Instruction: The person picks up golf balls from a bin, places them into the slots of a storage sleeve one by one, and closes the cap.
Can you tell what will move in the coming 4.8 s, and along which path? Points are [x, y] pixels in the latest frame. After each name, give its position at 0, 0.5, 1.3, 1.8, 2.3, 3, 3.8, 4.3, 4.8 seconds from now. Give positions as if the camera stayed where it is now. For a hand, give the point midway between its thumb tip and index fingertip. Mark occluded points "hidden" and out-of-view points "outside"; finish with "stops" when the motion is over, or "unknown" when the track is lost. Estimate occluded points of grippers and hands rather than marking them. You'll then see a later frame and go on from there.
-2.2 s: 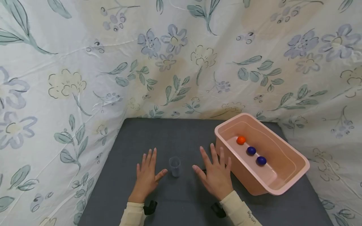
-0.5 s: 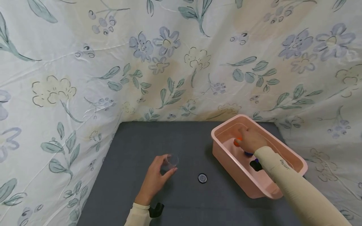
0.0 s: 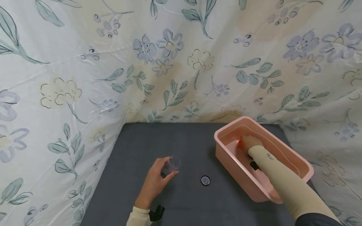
clear plastic sleeve tube: [172, 166] [171, 167] [173, 168] [173, 167] [174, 169] [176, 166] [176, 170] [178, 172] [179, 170]
orange golf ball: [240, 144] [241, 141] [243, 137] [242, 133] [222, 139] [194, 153] [183, 164] [173, 178] [173, 177]
left hand: [176, 166] [176, 168] [177, 168] [177, 168] [178, 169] [181, 167] [184, 169] stops
right hand: [244, 146] [244, 144] [245, 139] [243, 136] [224, 142] [195, 155] [183, 167] [184, 168] [197, 154]

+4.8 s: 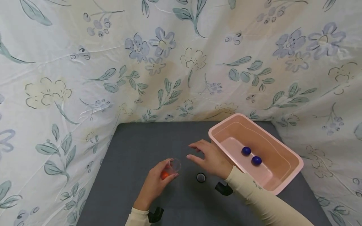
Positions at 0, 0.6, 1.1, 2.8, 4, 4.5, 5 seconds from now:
blue golf ball: [246, 151] [246, 151] hidden hidden [234, 138] [223, 135] [213, 139]
right hand: [188, 153] [207, 142] [222, 137] [247, 151] [233, 140] [222, 138] [212, 142]

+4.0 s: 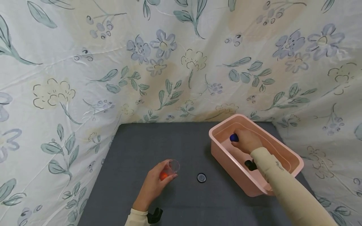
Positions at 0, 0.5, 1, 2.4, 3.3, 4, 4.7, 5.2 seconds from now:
blue golf ball: [234, 137] [224, 135] [214, 138] [188, 150] [180, 163] [170, 173] stops
right hand: [234, 140] [223, 137] [213, 141] [187, 153] [179, 164] [179, 162] [207, 132] [220, 130]

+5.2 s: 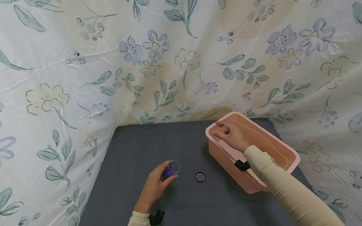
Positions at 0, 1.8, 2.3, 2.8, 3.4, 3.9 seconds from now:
right hand: [215, 129] [249, 153] unknown

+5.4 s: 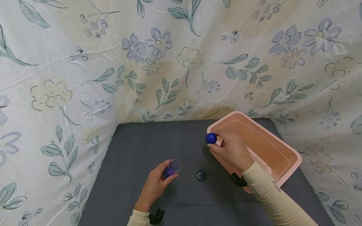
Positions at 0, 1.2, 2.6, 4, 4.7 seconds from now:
blue golf ball: [211, 139] [178, 155] [174, 165] [169, 168] [169, 169]
right hand: [211, 140] [178, 157] [174, 167] [178, 161] [182, 164]

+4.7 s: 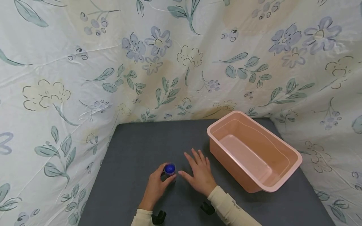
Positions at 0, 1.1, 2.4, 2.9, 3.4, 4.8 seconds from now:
round black cap: hidden hidden [199, 175] [199, 171] [190, 167] [167, 167]
left hand: [175, 170] [167, 174] unknown
right hand: [183, 163] [189, 169] [199, 175] [199, 172] [189, 166] [167, 171]

